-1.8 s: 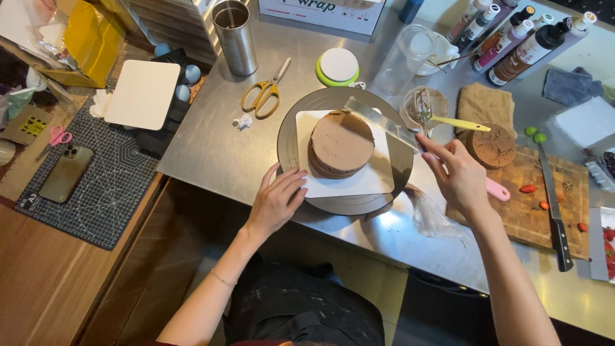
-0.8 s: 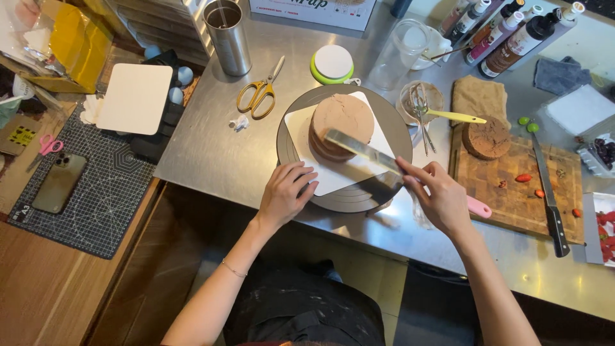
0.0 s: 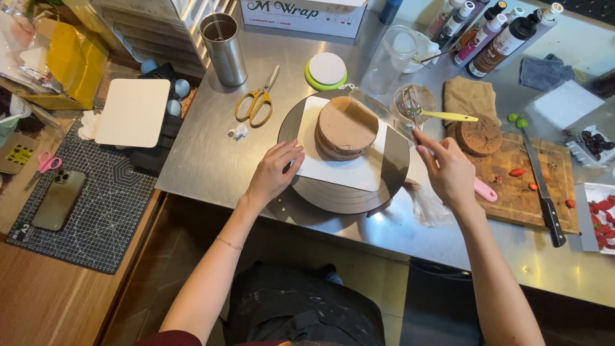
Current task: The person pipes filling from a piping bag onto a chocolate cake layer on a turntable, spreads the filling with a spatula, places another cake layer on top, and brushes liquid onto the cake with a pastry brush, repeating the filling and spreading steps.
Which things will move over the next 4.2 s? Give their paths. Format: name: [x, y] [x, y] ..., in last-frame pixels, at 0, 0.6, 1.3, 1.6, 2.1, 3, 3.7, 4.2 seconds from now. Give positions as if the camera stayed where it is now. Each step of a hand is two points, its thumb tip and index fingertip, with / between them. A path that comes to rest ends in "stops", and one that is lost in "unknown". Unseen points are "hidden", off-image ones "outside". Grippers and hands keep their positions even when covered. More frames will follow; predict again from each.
pink-handled icing spatula: [413, 140] [410, 155] [418, 157] [409, 168] [342, 211] [532, 164] [525, 174] [525, 174]
round dark turntable: [344, 153] [344, 154] [343, 155] [342, 154] [344, 154] [329, 147] [334, 152] [367, 148]
filled chocolate cake on white board: [346, 130] [345, 131] [346, 132] [345, 131] [340, 136] [327, 128] [332, 131] [367, 127]
plain chocolate cake layer: [479, 136] [479, 136] [479, 136] [479, 136] [479, 136] [479, 136] [475, 137] [558, 129]
left hand: [301, 160]/[302, 156] [299, 153]/[300, 149] [296, 152]/[299, 148] [299, 165]/[302, 160] [315, 206]/[320, 189] [312, 178]/[311, 175] [308, 168]/[307, 167] [444, 170]/[436, 155]
right hand: [418, 151]/[416, 134] [416, 166]/[409, 146] [429, 173]/[426, 153] [414, 178]/[415, 160] [354, 245]/[348, 240] [500, 178]/[520, 165] [474, 134]/[492, 121] [562, 129]/[566, 113]

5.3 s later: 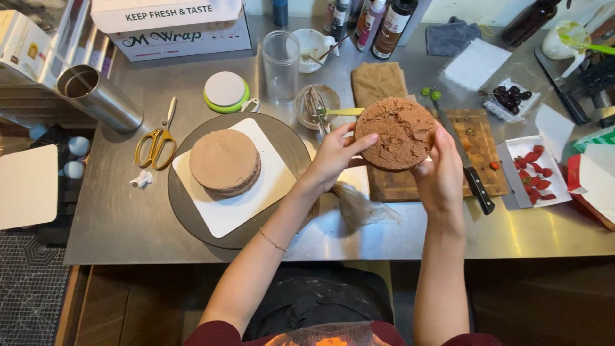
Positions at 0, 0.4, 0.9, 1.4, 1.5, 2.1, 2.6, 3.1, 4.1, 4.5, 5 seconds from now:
round dark turntable: [242, 181] [242, 181] [242, 181] [253, 180] stops
filled chocolate cake on white board: [226, 163] [226, 163] [228, 164] [247, 158] [249, 176] stops
plain chocolate cake layer: [395, 134] [410, 115] [385, 120] [323, 149] [301, 154] [227, 144] [229, 128] [219, 116] [216, 122] [215, 136] [226, 138]
left hand: [373, 137]/[371, 124] [301, 154]/[288, 129] [169, 219]/[177, 209] [166, 194]/[178, 185] [154, 190]/[145, 179] [216, 144]/[229, 125] [206, 132]/[214, 121] [194, 102]/[206, 93] [182, 126]/[204, 108] [195, 127]/[214, 102] [208, 145]/[216, 116]
right hand: [436, 132]/[426, 119] [441, 118]/[441, 99] [421, 127]/[417, 104] [365, 154]/[367, 126] [344, 158]/[350, 126] [292, 126]/[287, 117] [264, 132]/[273, 115] [271, 120]/[276, 105] [259, 120]/[264, 99] [271, 138]/[277, 120] [251, 156]/[275, 136]

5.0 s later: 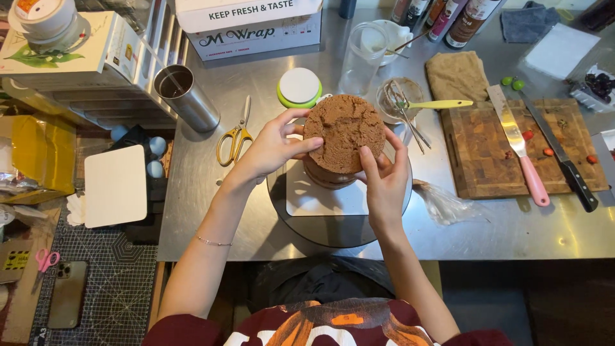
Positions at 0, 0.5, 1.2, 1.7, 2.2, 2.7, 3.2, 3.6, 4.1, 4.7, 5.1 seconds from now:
plain chocolate cake layer: [344, 134] [340, 137] [336, 141] [331, 144] [330, 144] [324, 141] [323, 149] [322, 153] [322, 136] [335, 139] [333, 142]
left hand: [319, 142]/[316, 113] [316, 129]/[309, 113] [314, 136]/[305, 120] [308, 140]/[302, 123] [295, 131]/[294, 122] [306, 160]/[291, 130] [307, 181]/[296, 153] [307, 184]/[295, 154] [298, 164]/[295, 143] [314, 171]/[313, 157] [329, 167]/[327, 150]
right hand: [364, 151]/[382, 129] [366, 150]/[375, 130] [362, 151]/[369, 137] [358, 153]/[364, 140] [373, 139]/[372, 131] [351, 124]/[349, 114] [347, 145]/[350, 128] [344, 144]/[346, 128] [361, 161]/[364, 142] [354, 171]/[357, 158] [340, 156]/[343, 128]

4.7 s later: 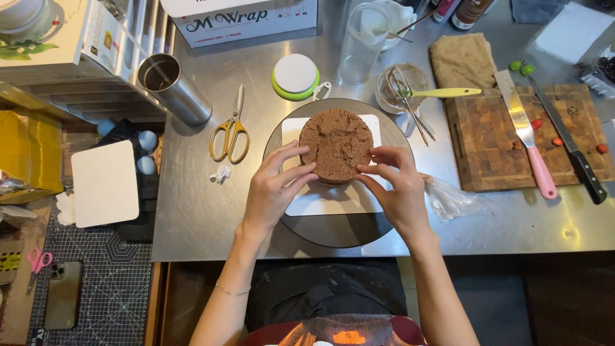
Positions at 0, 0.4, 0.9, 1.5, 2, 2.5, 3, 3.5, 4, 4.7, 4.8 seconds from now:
yellow and green pastry brush: [440, 92] [440, 92] [440, 92] [433, 108] [428, 96] [426, 100] outside [536, 54] [380, 69] [399, 135] [389, 140]
clear measuring cup with chocolate residue: [402, 88] [402, 88] [402, 88] [402, 88] [402, 88] [404, 95] [533, 49] [442, 158] [277, 136] [236, 124] [237, 124]
pair of metal mixer beaters: [409, 105] [409, 105] [409, 105] [409, 105] [409, 105] [408, 117] [507, 75] [401, 213] [230, 183] [182, 158] [184, 157]
left hand: [314, 179]/[313, 165] [330, 175]/[327, 156] [333, 189]/[329, 160] [342, 183]/[325, 154] [432, 172]/[404, 166] [403, 111]/[379, 113] [485, 70]/[469, 41] [381, 182]/[367, 136] [241, 164]/[226, 125] [180, 149]/[171, 119] [181, 150]/[172, 119]
right hand: [357, 179]/[360, 165] [342, 163]/[345, 133] [444, 113]/[451, 105] [440, 109]/[448, 109] [440, 88]/[438, 88] [440, 91]/[439, 89] outside outside/[603, 37] [410, 10]/[393, 40] [421, 110]/[411, 123] [404, 119]/[399, 128]

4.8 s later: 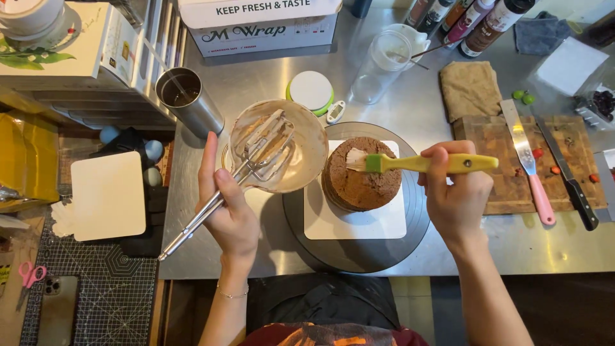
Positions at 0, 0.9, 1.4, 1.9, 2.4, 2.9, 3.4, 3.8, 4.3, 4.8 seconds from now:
yellow and green pastry brush: [420, 163] [481, 144] [417, 129] [422, 204] [428, 168] [404, 192] [469, 211] [435, 141] [467, 196] [447, 228]
clear measuring cup with chocolate residue: [278, 146] [295, 137] [327, 126] [298, 130] [293, 130] [290, 130] [307, 131] [346, 134] [312, 127] [307, 127]
pair of metal mixer beaters: [231, 183] [249, 175] [292, 173] [261, 163] [255, 162] [252, 162] [270, 165] [321, 175] [276, 161] [271, 158]
left hand: [220, 172]/[210, 139] [243, 164]/[233, 130] [291, 163]/[287, 132] [249, 157]/[243, 128] [240, 157]/[235, 130] [237, 158]/[231, 131] [256, 162]/[250, 133] [314, 170]/[314, 142] [264, 155]/[260, 130] [253, 155]/[250, 127]
right hand: [444, 147]/[435, 154] [556, 129]/[515, 148] [442, 100]/[426, 121] [455, 188]/[442, 197] [452, 149]/[437, 159] [428, 181]/[419, 187] [513, 198]/[488, 203] [464, 113]/[444, 130] [523, 182]/[498, 193] [475, 214]/[459, 218]

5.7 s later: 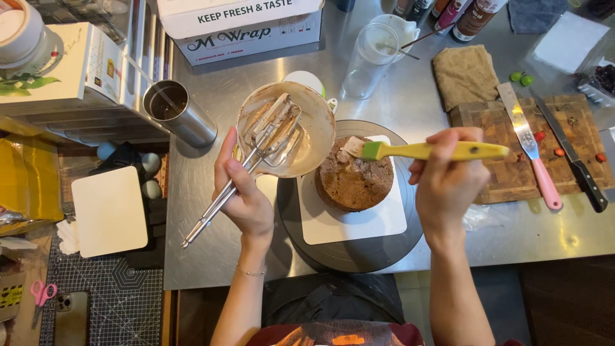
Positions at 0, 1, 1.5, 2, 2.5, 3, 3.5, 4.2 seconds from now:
yellow and green pastry brush: [423, 151] [425, 203] [422, 203] [416, 175] [405, 132] [409, 181] [423, 164] [430, 178]
clear measuring cup with chocolate residue: [286, 129] [269, 133] [271, 132] [311, 140] [308, 135] [264, 129] [259, 131] [258, 132]
pair of metal mixer beaters: [245, 167] [230, 172] [233, 171] [272, 177] [273, 174] [225, 167] stops
left hand: [232, 162]/[229, 133] [213, 169]/[212, 140] [217, 168]/[215, 139] [263, 167]/[260, 137] [269, 168]/[266, 138] [212, 161]/[212, 134] [208, 162]/[208, 137] [206, 164]/[206, 138]
right hand: [457, 130]/[440, 142] [389, 181]/[395, 159] [388, 178]/[394, 163] unknown

